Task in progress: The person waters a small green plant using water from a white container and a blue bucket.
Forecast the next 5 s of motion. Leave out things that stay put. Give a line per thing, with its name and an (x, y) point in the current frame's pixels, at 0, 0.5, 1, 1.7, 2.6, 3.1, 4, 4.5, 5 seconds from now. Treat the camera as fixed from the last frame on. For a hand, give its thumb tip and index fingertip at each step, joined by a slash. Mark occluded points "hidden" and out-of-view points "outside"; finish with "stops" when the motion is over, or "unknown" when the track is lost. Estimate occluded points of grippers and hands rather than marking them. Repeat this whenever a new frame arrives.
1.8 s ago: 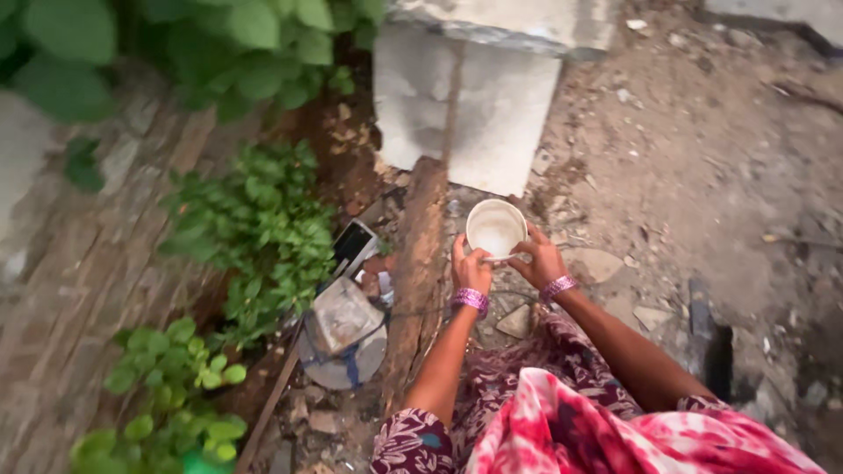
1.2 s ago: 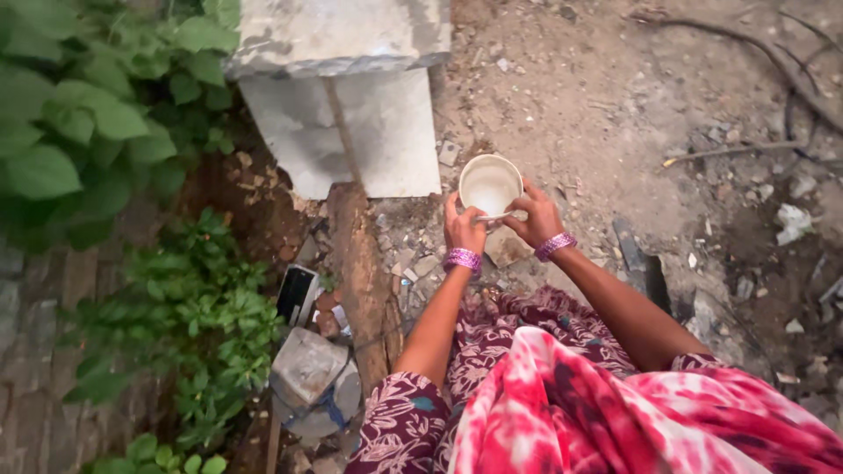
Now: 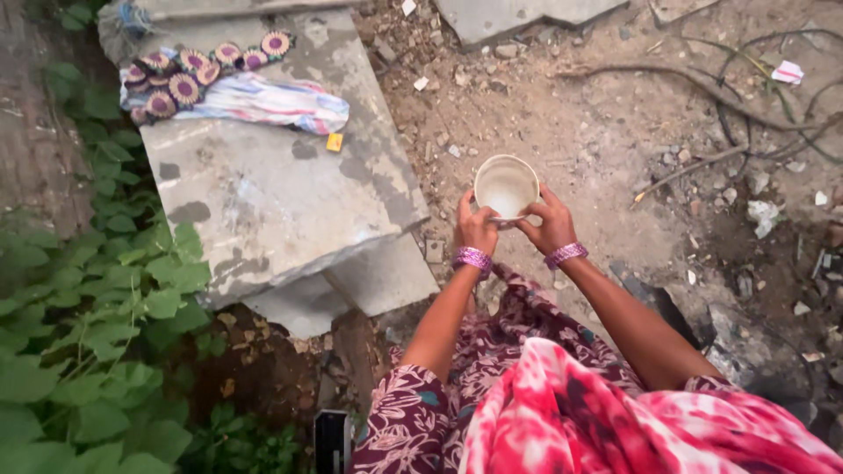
white paint container with purple and yellow label: (506, 190) (531, 138) (525, 83) outside outside outside outside outside outside
left hand: (491, 223)/(494, 216) (514, 173)/(519, 164) (514, 123)/(516, 113) (457, 29)/(456, 20) outside outside outside outside outside
right hand: (517, 224)/(525, 215) (543, 169)/(550, 161) (542, 113)/(547, 103) (480, 15)/(484, 3) outside outside outside outside outside

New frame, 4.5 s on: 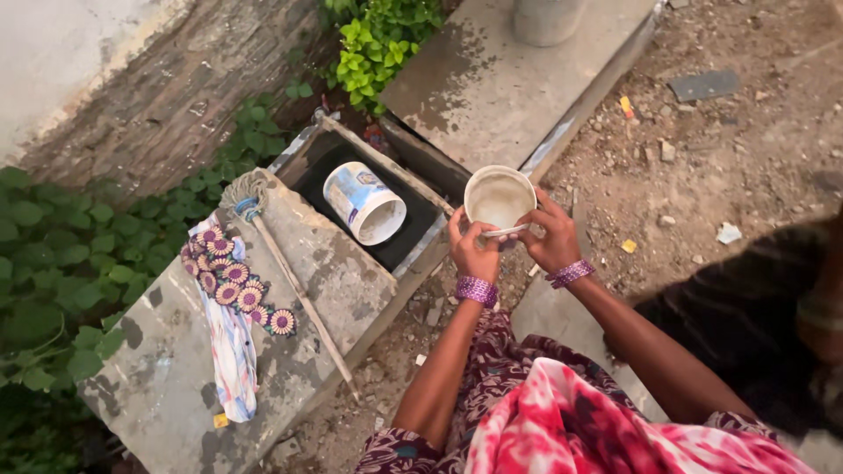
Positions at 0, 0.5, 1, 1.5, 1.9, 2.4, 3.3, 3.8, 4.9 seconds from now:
white paint container with purple and yellow label: (501, 203) (479, 131) (448, 85) (459, 48) (492, 1) outside outside outside outside
left hand: (501, 234)/(495, 229) (478, 160)/(474, 156) (452, 115)/(445, 109) (464, 74)/(458, 68) (497, 26)/(492, 23) outside outside outside outside
right hand: (517, 232)/(521, 222) (497, 158)/(500, 145) (466, 111)/(469, 96) (478, 70)/(480, 56) (514, 20)/(513, 7) outside outside outside outside

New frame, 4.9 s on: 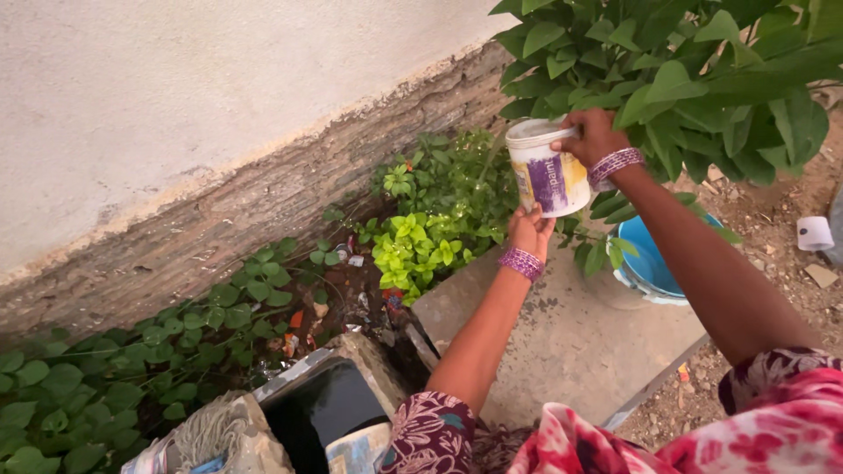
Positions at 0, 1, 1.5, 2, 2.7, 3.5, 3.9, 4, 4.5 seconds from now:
white paint container with purple and yellow label: (548, 167) (553, 165) (563, 158) (545, 143) (537, 133) (615, 118) (641, 127) (649, 136) (684, 198)
left hand: (537, 205)/(535, 196) (541, 203)/(542, 195) (549, 197)/(549, 189) (533, 182)/(534, 177) (527, 175)/(527, 164) (563, 159)/(569, 153) (591, 175)/(593, 163) (601, 187)/(603, 172) (609, 225)/(615, 214)
right hand: (554, 150)/(568, 129) (558, 143)/(572, 121) (570, 132)/(587, 109) (548, 113)/(559, 93) (539, 106)/(552, 83) (631, 76)/(657, 58) (660, 85)/(687, 70) (675, 105)/(702, 88) (747, 221)/(770, 203)

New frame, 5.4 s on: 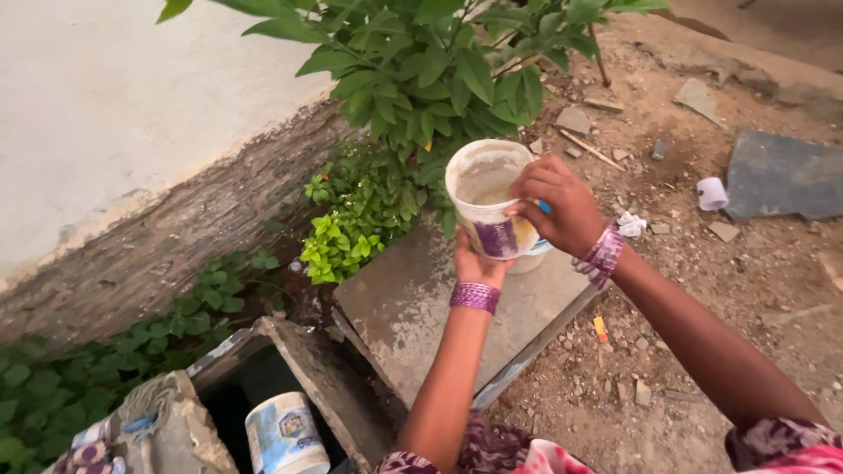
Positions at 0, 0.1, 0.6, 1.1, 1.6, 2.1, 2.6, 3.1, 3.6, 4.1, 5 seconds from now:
white paint container with purple and yellow label: (494, 199) (503, 192) (529, 159) (553, 130) (583, 93) (626, 70) (674, 49) (651, 49) (627, 36) (603, 4) outside
left hand: (459, 227)/(484, 212) (469, 221)/(492, 206) (489, 192)/(515, 178) (508, 170)/(528, 156) (535, 136)/(555, 121) (578, 122)/(589, 104) (625, 108)/(627, 90) (609, 110)/(607, 91) (590, 95)/(588, 79) (577, 63)/(570, 49) (565, 50)/(554, 38)
right hand: (511, 214)/(514, 198) (520, 204)/(524, 186) (521, 188)/(579, 105) (551, 153)/(606, 68) (592, 105)/(640, 22) (656, 74)/outside (731, 38)/outside (708, 38)/outside (681, 18)/outside outside outside

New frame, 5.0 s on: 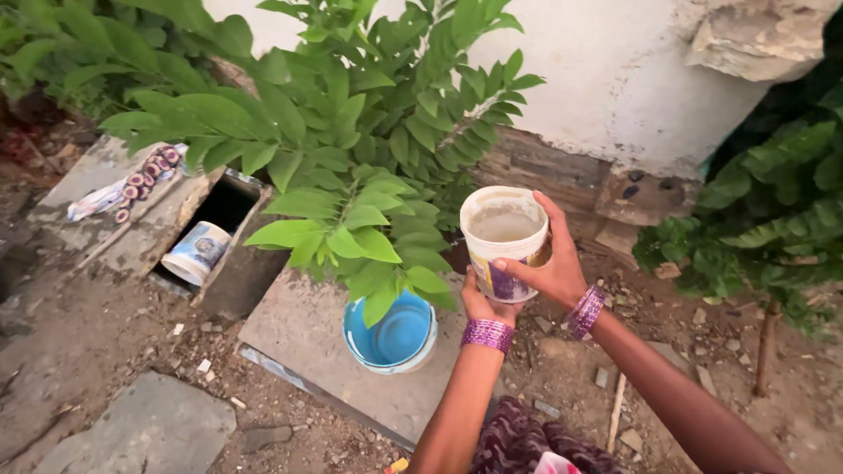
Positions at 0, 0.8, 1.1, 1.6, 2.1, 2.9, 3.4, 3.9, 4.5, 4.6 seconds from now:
white paint container with purple and yellow label: (506, 242) (501, 221) (502, 199) (484, 171) (475, 142) (460, 128) (465, 87) (464, 65) (459, 76) (458, 81)
left hand: (468, 266)/(493, 249) (466, 245)/(489, 230) (470, 229)/(490, 212) (462, 208)/(477, 191) (457, 184)/(467, 166) (442, 174)/(451, 151) (452, 134)/(460, 112) (463, 109)/(468, 91) (463, 115)/(465, 101) (465, 119)/(463, 105)
right hand: (499, 267)/(537, 193) (490, 239)/(528, 171) (497, 214)/(525, 147) (485, 174)/(493, 114) (478, 140)/(477, 81) (463, 138)/(468, 48) (458, 89)/(464, 0) (454, 64)/outside (450, 69)/(443, 7) (448, 76)/(440, 14)

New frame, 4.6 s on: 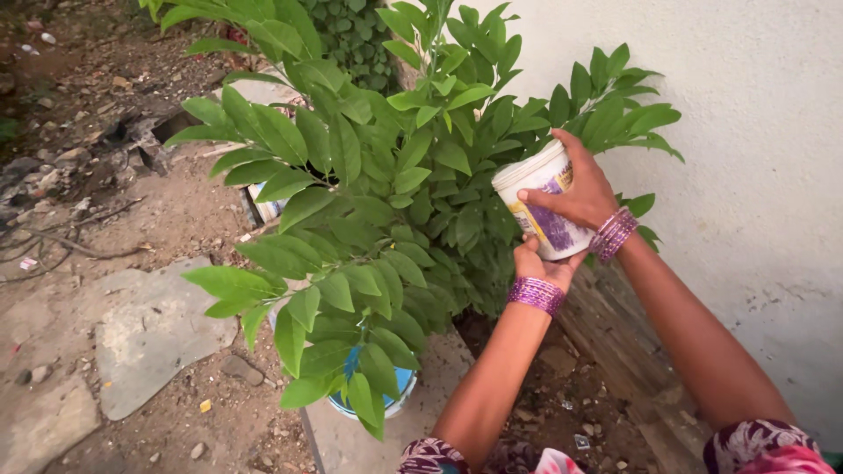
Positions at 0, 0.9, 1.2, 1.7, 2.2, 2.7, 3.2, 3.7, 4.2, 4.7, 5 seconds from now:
white paint container with purple and yellow label: (545, 200) (535, 190) (532, 190) (521, 192) (513, 188) (515, 186) (517, 185) (523, 184) (519, 184) (522, 190) (524, 192)
left hand: (537, 237)/(547, 219) (524, 225)/(532, 213) (521, 226)/(531, 216) (514, 228)/(522, 216) (506, 224)/(516, 214) (508, 222)/(520, 214) (510, 221)/(521, 215) (514, 219)/(526, 211) (511, 220)/(520, 213) (513, 225)/(524, 215) (515, 226)/(526, 216)
right hand: (522, 199)/(557, 130) (513, 185)/(546, 121) (509, 187)/(542, 124) (500, 187)/(530, 126) (491, 187)/(520, 124) (495, 181)/(523, 120) (497, 179)/(525, 122) (501, 175)/(533, 120) (497, 177)/(528, 123) (499, 183)/(530, 126) (502, 184)/(531, 129)

